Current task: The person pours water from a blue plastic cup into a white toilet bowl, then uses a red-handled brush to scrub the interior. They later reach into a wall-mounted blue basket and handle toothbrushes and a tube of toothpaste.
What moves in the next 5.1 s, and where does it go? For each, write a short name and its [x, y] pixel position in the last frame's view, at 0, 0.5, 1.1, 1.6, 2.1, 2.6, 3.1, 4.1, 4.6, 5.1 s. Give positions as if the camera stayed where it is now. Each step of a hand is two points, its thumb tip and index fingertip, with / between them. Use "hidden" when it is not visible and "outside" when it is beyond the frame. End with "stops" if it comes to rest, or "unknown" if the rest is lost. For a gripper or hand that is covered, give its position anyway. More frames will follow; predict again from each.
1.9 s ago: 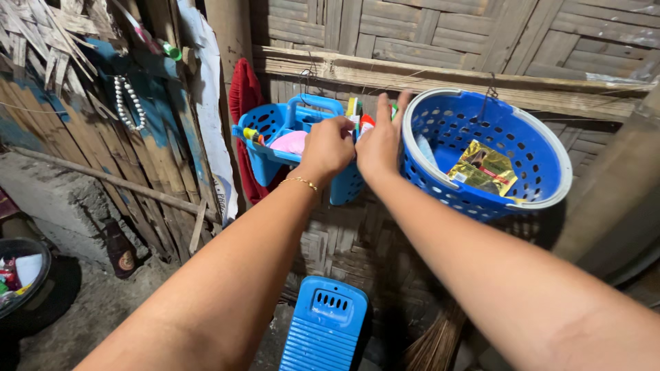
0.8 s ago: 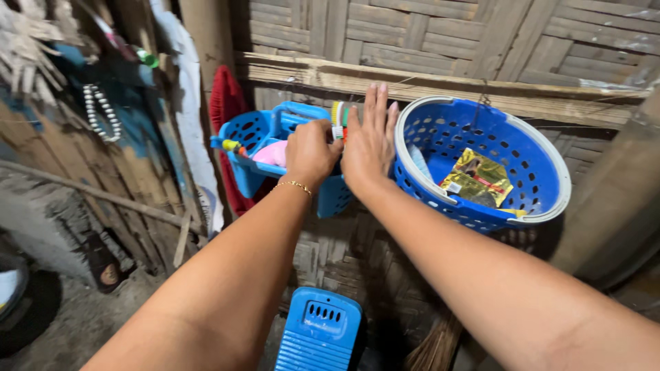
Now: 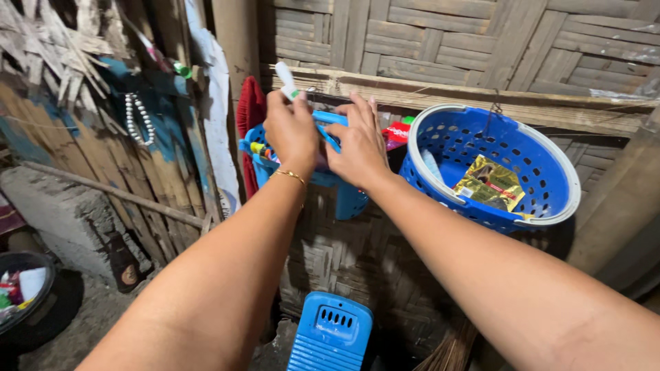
white toothbrush with yellow bristles: hidden hidden [293, 135] [260, 142] stops
small white and green toothbrush: [289, 85] [248, 100] [237, 97] [213, 104] [237, 122] [258, 138] [276, 152] stops
bunch of toothpaste and shampoo sachets: [397, 134] [397, 134] [397, 134] [397, 134] [397, 134] [397, 134] [382, 128] [360, 118] [389, 129] hidden
left hand: [303, 94]/[295, 101] [266, 105]/[260, 111] [255, 101]/[245, 105] [224, 98]/[213, 100] [279, 142]/[241, 127] [309, 141]/[312, 126] [375, 172]/[371, 160] [358, 136]/[345, 135] [364, 159]/[367, 147] [349, 156]/[359, 122]
right hand: [327, 145]/[328, 133] [298, 144]/[305, 144] [303, 134]/[303, 123] [279, 137]/[273, 115] [286, 151]/[280, 134] [340, 143]/[336, 134] [375, 130]/[379, 117] [374, 134]/[376, 135] [375, 139]/[379, 132] [369, 160]/[364, 146]

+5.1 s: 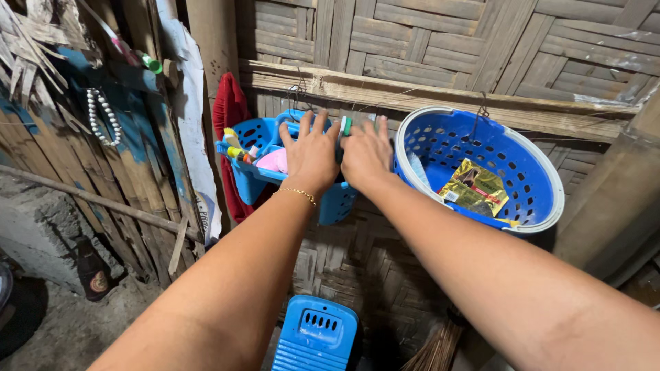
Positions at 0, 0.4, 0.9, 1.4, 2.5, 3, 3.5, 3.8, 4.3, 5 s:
light blue plastic caddy: [289, 162] [285, 163] [286, 163] [287, 164] [300, 163] stops
small white and green toothbrush: [252, 154] [252, 154] [252, 154] [252, 154] hidden hidden hidden hidden [251, 125] hidden
long green toothbrush: [344, 128] [342, 129] [346, 129] [323, 127] [228, 116] [228, 125] [229, 134] [243, 123] [233, 110] [215, 97]
bunch of blue and orange toothbrushes: [237, 154] [237, 154] [237, 154] [237, 154] [237, 154] [233, 147] [229, 142] [241, 126] [233, 114] [214, 102]
left hand: [330, 158]/[340, 122] [327, 160]/[325, 115] [320, 167]/[324, 119] [325, 145]/[317, 130] [245, 122]/[221, 127] [256, 130]/[220, 119] [252, 153]/[221, 134] [264, 148]/[235, 125] [253, 130]/[215, 110] [233, 112]/[212, 107]
right hand: [351, 161]/[346, 147] [340, 154]/[350, 146] [337, 149]/[347, 143] [307, 113]/[320, 118] [275, 132]/[266, 123] [287, 146]/[280, 140] [292, 151]/[287, 145] stops

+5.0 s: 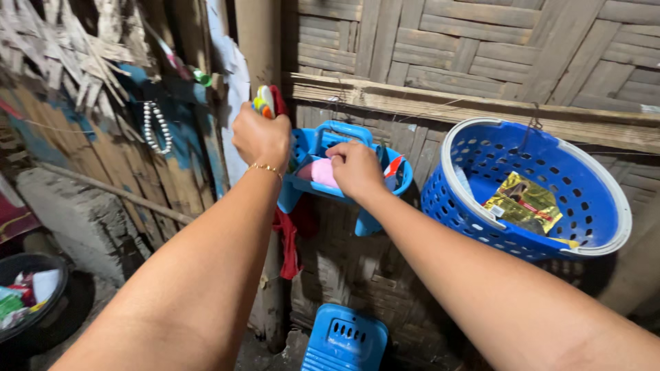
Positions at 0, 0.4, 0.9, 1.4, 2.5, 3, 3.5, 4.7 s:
white toothbrush with yellow bristles: [298, 158] [298, 158] [298, 158] [298, 158] [298, 158] [298, 158] [298, 158] [281, 112]
long green toothbrush: [262, 104] [261, 119] [256, 127] [249, 131] [257, 128] [255, 134] [254, 124] [273, 122]
bunch of blue and orange toothbrushes: [264, 109] [266, 123] [263, 134] [255, 135] [262, 130] [260, 136] [260, 129] [280, 121]
pink soap bar: [322, 172] [322, 172] [317, 173] [341, 169] [345, 172] [299, 186] [306, 182] [306, 182]
left hand: [280, 119]/[260, 114] [279, 146]/[254, 124] [279, 151]/[262, 141] [317, 165]/[305, 155] [324, 152]/[304, 155] [278, 151]/[252, 139] [279, 155]/[257, 137] [283, 145]/[278, 129]
right hand: [336, 156]/[329, 154] [349, 152]/[340, 146] [312, 172]/[333, 161] [337, 150]/[346, 148] [341, 153]/[349, 148] [316, 149]/[314, 149] [284, 156]/[284, 141] [283, 146]/[283, 143]

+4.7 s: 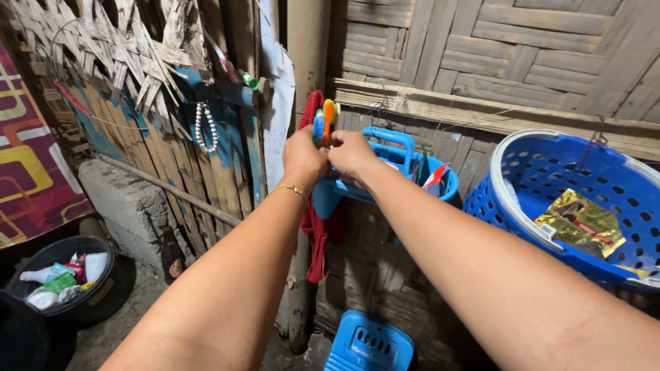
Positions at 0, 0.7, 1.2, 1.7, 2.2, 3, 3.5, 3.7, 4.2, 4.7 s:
white toothbrush with yellow bristles: [336, 115] [348, 131] [358, 129] [349, 134] [349, 134] [349, 134] [349, 134] [349, 134] [349, 134] [352, 142]
small white and green toothbrush: hidden hidden hidden hidden hidden hidden [349, 163] [347, 154] [344, 110] [339, 138]
long green toothbrush: [320, 126] [333, 117] [334, 123] stops
bunch of blue and orange toothbrushes: [325, 126] [340, 122] [342, 133] stops
left hand: [324, 150]/[321, 133] [326, 139]/[322, 117] [324, 171]/[323, 148] [326, 158]/[326, 154] [339, 171]/[340, 167] [330, 154]/[326, 148] [339, 176]/[331, 167] [337, 167]/[332, 160] [334, 115]/[332, 114] [330, 155]/[325, 140]
right hand: [324, 151]/[323, 147] [349, 147]/[341, 127] [359, 122]/[361, 114] [334, 160]/[332, 159] [367, 146]/[375, 145] [365, 169]/[359, 161] [339, 169]/[338, 161] [339, 160]/[342, 158] [340, 154]/[340, 158] [358, 141]/[354, 139]

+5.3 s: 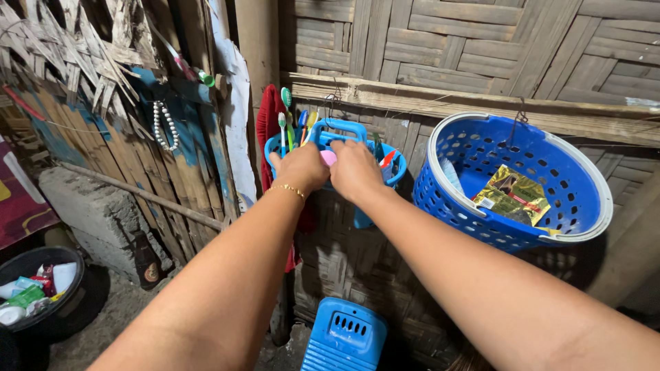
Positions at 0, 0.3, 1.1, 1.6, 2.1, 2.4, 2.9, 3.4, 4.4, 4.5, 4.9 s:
pink soap bar: [327, 158] [332, 160] [345, 167] [344, 170] [323, 155] [308, 163] [316, 166] [309, 166] stops
bunch of toothpaste and shampoo sachets: [387, 161] [387, 161] [387, 161] [387, 161] [387, 161] [387, 161] [387, 161] [387, 161] [380, 151] stops
left hand: [322, 170]/[313, 162] [312, 146]/[297, 143] [354, 176]/[318, 164] [354, 175]/[317, 160] [326, 150]/[298, 149] [294, 135]/[284, 143] [311, 138]/[301, 142] [303, 147]/[299, 142] [369, 164]/[360, 160] [368, 165]/[357, 162] [368, 169]/[359, 164]
right hand: [337, 164]/[333, 147] [327, 168]/[323, 133] [356, 167]/[340, 148] [356, 171]/[336, 151] [332, 145]/[326, 142] [321, 147]/[315, 138] [321, 152]/[316, 139] [318, 151]/[311, 142] [383, 163]/[400, 139] [381, 162]/[390, 148] [392, 143]/[385, 129]

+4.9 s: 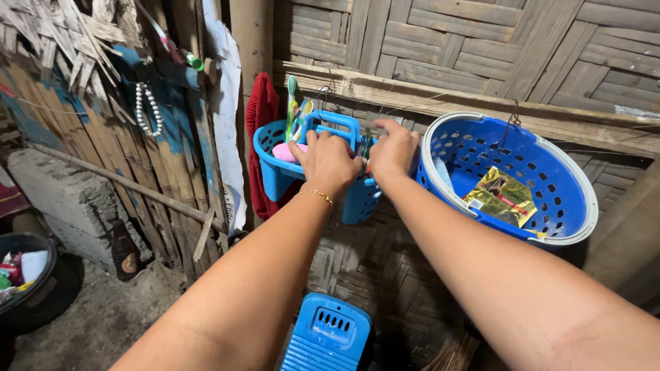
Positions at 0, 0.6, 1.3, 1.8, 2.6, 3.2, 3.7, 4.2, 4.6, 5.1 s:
light blue plastic caddy: [322, 160] [323, 159] [324, 162] [326, 163] [322, 161] [325, 168] [348, 177] [336, 186] stops
bunch of toothpaste and shampoo sachets: [367, 144] [365, 148] [365, 159] [365, 166] [376, 159] [376, 159] [376, 159] [376, 159] [376, 159] hidden
left hand: [358, 165]/[349, 160] [363, 162]/[345, 154] [359, 169]/[347, 163] [350, 170]/[340, 168] [298, 152]/[279, 130] [294, 164]/[274, 142] [248, 202]/[214, 181] [168, 257]/[116, 237] outside outside
right hand: [383, 139]/[376, 124] [370, 141]/[377, 143] [364, 152]/[374, 147] [367, 164]/[381, 153] [329, 142]/[322, 133] [309, 154]/[309, 151] [294, 177]/[287, 173] [232, 222]/[211, 202] [120, 310]/[99, 237] outside/[72, 295]

